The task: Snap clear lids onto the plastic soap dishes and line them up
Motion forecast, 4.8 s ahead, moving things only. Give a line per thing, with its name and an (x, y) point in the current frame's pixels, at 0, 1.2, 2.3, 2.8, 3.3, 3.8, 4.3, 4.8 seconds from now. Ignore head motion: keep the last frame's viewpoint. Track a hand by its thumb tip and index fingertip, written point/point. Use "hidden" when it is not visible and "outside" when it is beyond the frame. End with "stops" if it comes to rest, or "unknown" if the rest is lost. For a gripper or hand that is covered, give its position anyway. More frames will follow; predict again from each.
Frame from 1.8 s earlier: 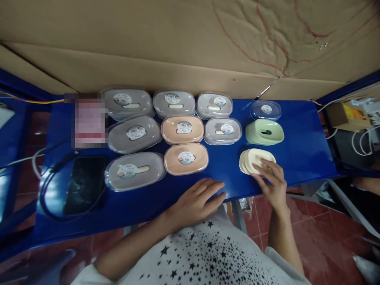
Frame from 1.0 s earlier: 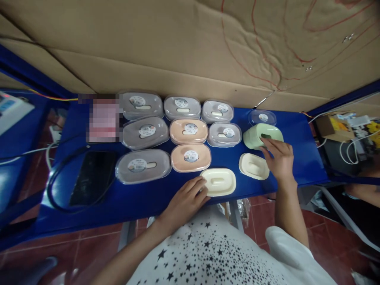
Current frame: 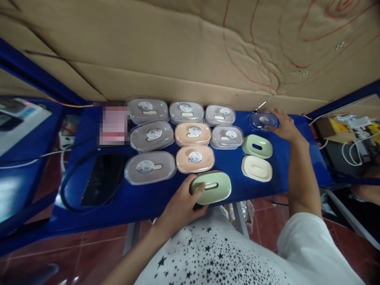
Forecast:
green slotted soap dish tray: (211, 188) (212, 190) (232, 159) stops
clear lid with sticker: (264, 120) (213, 189) (232, 158) stops
cream soap dish base: (257, 169) (257, 169) (257, 169) (257, 169) (234, 186) (187, 189) hidden hidden
green slotted soap dish tray: (257, 146) (257, 146) (257, 146) (257, 146) (257, 146) (260, 142) (208, 188) (201, 187)
left hand: (203, 201)/(205, 184) (209, 203)/(203, 174) (202, 193)/(206, 185) (204, 194)/(208, 190) (215, 210)/(225, 196) (182, 205)/(185, 196) (195, 201)/(201, 183) (195, 203)/(197, 187)
right hand: (264, 122)/(269, 113) (214, 206)/(210, 186) (274, 127)/(275, 120) (278, 138)/(282, 129) (239, 204)/(234, 196) (259, 151)/(261, 142) (212, 203)/(208, 191) (210, 200)/(197, 194)

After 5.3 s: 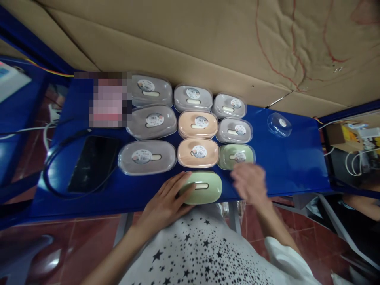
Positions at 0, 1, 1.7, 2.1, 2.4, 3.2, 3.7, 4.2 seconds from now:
clear lid with sticker: (280, 124) (276, 157) (196, 187) (198, 184) (199, 183) (200, 188) stops
left hand: (191, 200)/(197, 185) (191, 199)/(192, 184) (194, 204)/(189, 182) (193, 199)/(192, 180) (192, 199)/(191, 180) (194, 203)/(193, 187) (191, 204)/(190, 195) (187, 206)/(182, 189)
right hand: (235, 180)/(229, 170) (278, 167)/(283, 155) (196, 203)/(194, 190) (202, 202)/(201, 192) (202, 204)/(205, 190) (209, 211)/(227, 193) (228, 210)/(252, 198) (292, 201)/(319, 186)

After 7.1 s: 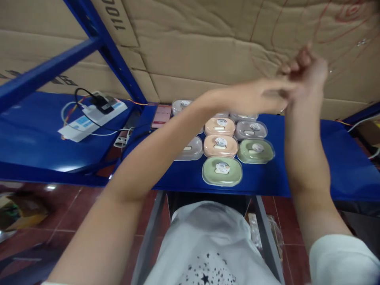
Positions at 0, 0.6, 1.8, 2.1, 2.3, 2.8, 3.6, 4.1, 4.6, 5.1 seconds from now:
clear lid with sticker: (245, 116) (245, 116) (245, 116) (245, 116) (245, 116) (245, 116) (247, 114) (245, 113) (256, 108) (248, 111)
grey soap dish: (244, 118) (244, 118) (244, 118) (244, 118) (244, 118) (244, 118) (246, 117) (244, 116) (256, 111) (242, 119)
left hand: (280, 101)/(298, 84) (156, 107)/(156, 102) (194, 144)/(197, 137) (200, 145)/(204, 138) (205, 144)/(208, 135) (198, 138)/(200, 133) (197, 140)/(200, 134) stops
right hand: (305, 44)/(297, 72) (302, 112)/(300, 129) (257, 134)/(252, 129) (259, 132)/(254, 126) (254, 151)/(247, 136) (262, 121)/(255, 117) (250, 120)/(249, 109) (245, 123)/(246, 108) (255, 119)/(254, 103) (252, 117)/(250, 106)

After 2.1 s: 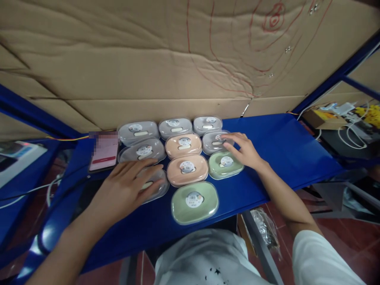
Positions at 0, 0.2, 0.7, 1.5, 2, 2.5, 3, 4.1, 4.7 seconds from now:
clear lid with sticker: (208, 123) (208, 123) (208, 123) (211, 123) (209, 123) (218, 116) (211, 121) (230, 126) (232, 124)
grey soap dish: (208, 126) (208, 126) (208, 126) (211, 126) (209, 126) (218, 120) (207, 130) stops
left hand: (160, 181)/(164, 168) (167, 177)/(169, 163) (157, 171)/(160, 161) (157, 172)/(160, 163) stops
right hand: (225, 145)/(219, 138) (224, 169)/(214, 153) (225, 132)/(218, 128) (216, 130)/(213, 117) (211, 134)/(210, 117) (219, 128)/(215, 111) (216, 127)/(212, 114) (222, 130)/(220, 128) (187, 131)/(175, 122)

